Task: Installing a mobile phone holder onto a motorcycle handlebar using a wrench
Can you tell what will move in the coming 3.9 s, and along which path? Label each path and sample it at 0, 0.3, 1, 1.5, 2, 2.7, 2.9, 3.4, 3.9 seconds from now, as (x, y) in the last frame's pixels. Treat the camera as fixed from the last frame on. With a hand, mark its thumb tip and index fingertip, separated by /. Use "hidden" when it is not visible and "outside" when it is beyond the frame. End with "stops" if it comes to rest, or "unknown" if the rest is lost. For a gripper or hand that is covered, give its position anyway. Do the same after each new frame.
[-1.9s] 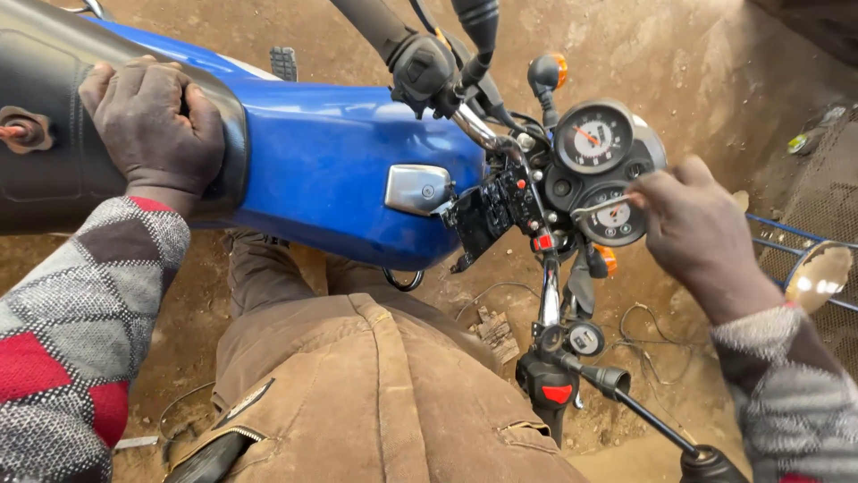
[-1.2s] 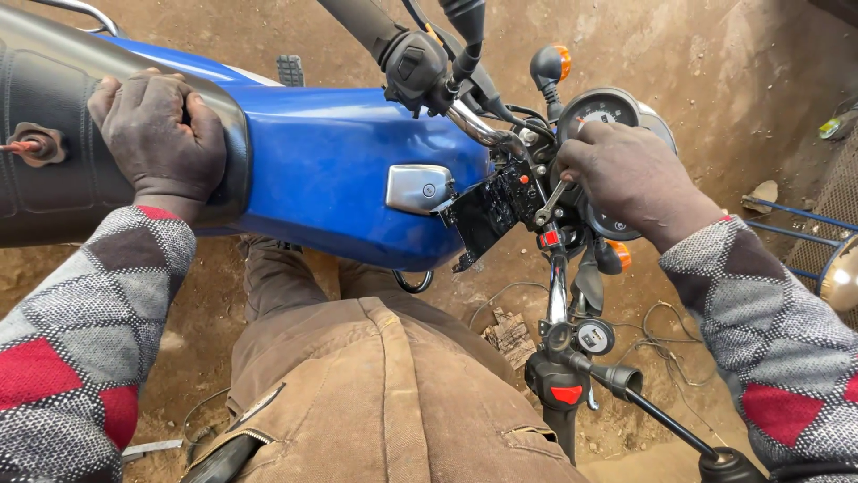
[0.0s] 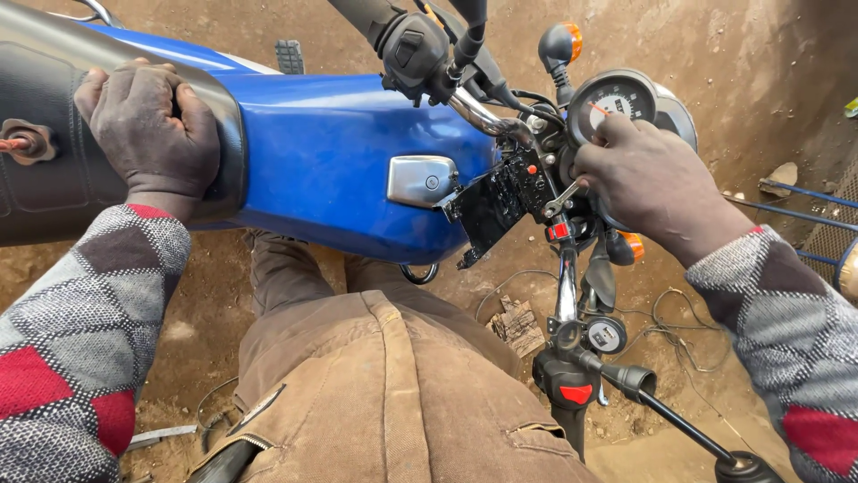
small silver wrench: (568, 193) (566, 192) (572, 202) (573, 204) (566, 128) (540, 144) stops
left hand: (184, 92)/(182, 89) (182, 93)/(183, 88) (173, 94)/(178, 93) (162, 93)/(180, 68) (181, 97)/(180, 89) (174, 100)/(180, 105) stops
right hand: (579, 181)/(585, 171) (576, 183)/(574, 178) (588, 190)/(596, 190) (585, 205)/(606, 193) (587, 114)/(583, 106) (542, 129)/(553, 124) (551, 125)/(567, 124) (549, 129)/(559, 124) (556, 126)/(563, 133)

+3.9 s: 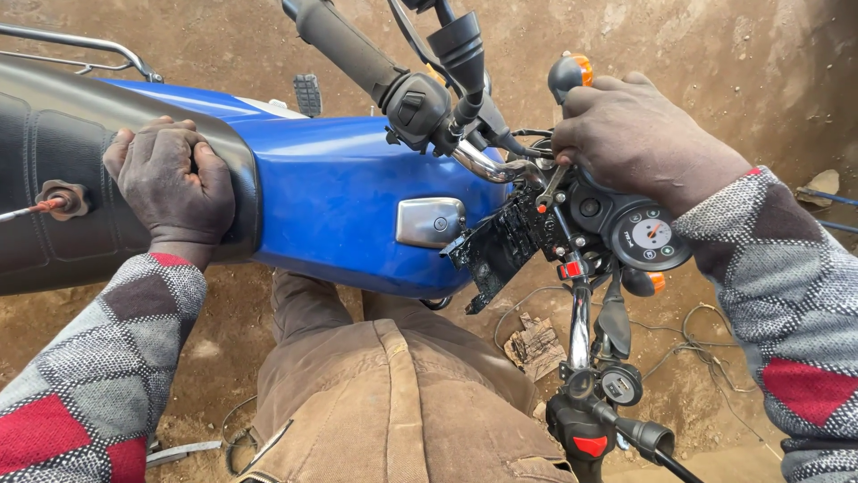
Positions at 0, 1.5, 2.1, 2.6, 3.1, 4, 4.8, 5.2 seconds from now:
small silver wrench: (556, 177) (563, 216) (556, 183) (562, 191) (560, 215) (553, 196) (563, 207) (593, 214)
right hand: (567, 160)/(574, 166) (579, 221)/(595, 222) (593, 174)/(581, 175) (576, 182)/(593, 184) (584, 217)/(588, 220) (593, 189)/(587, 193) (591, 202)/(589, 198) (615, 230)/(612, 215)

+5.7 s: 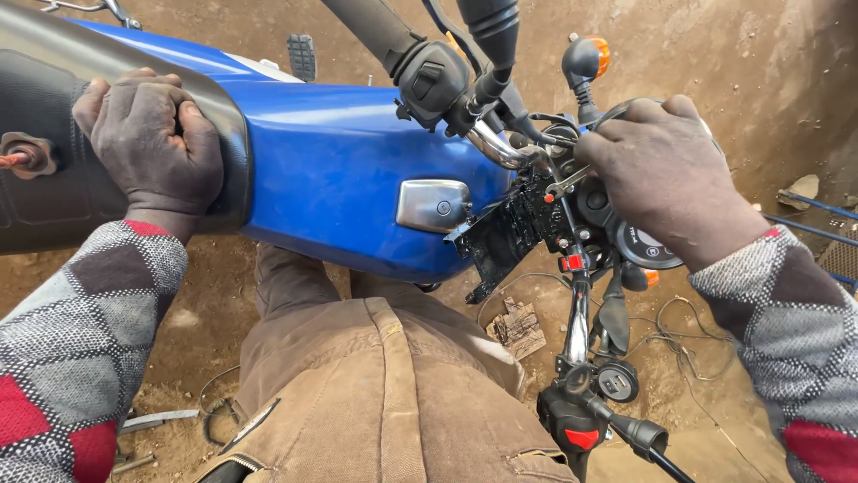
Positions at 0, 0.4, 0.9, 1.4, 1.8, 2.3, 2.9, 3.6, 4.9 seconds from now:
small silver wrench: (576, 177) (568, 170) (551, 180) (575, 190) (577, 190) (578, 187) (580, 194) (577, 190) (567, 173)
right hand: (606, 174)/(602, 171) (588, 167)/(589, 163) (583, 161)/(577, 175) (603, 196)/(593, 189) (589, 190)/(585, 177) (600, 180)/(596, 185) (599, 191)/(590, 188) (604, 190)/(597, 187) (599, 176)/(573, 167)

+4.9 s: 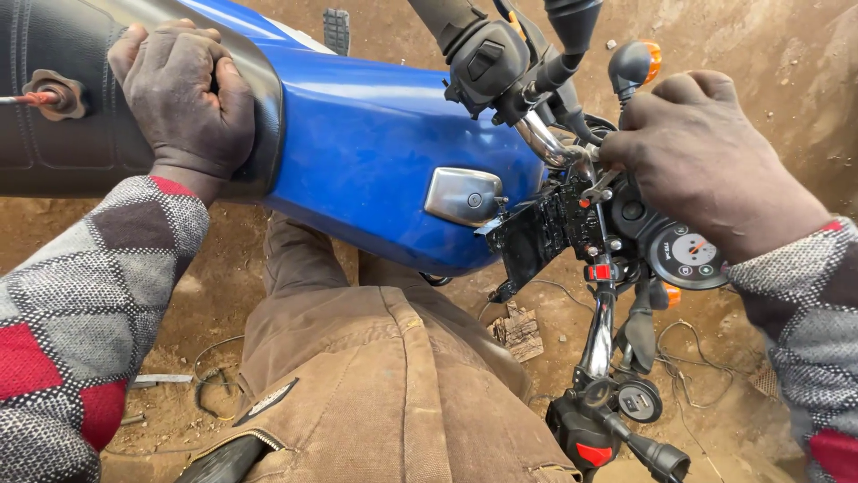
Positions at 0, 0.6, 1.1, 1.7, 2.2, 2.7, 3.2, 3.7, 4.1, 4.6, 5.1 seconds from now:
small silver wrench: (607, 178) (614, 192) (609, 221) (617, 185) (610, 181) (604, 179) (606, 177) (609, 182) (617, 193) (607, 184) (604, 212)
right hand: (641, 185)/(614, 172) (640, 187)/(639, 183) (625, 235)/(634, 230) (640, 184)/(633, 178) (639, 180)/(629, 170) (631, 176)/(631, 168) (638, 174)/(629, 164) (633, 177)/(643, 175) (632, 189)/(660, 197) (625, 183)/(638, 181) (607, 220)/(642, 223)

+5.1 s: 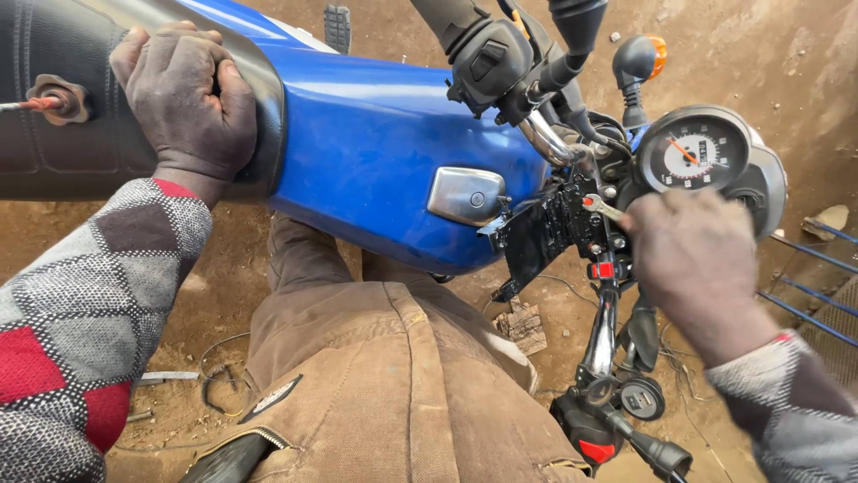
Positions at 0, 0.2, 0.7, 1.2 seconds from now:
small silver wrench: (611, 213) (616, 217) (610, 198) (577, 195)
right hand: (614, 221)/(650, 224) (633, 225)/(656, 237) (607, 199)/(629, 188) (601, 198)/(616, 204)

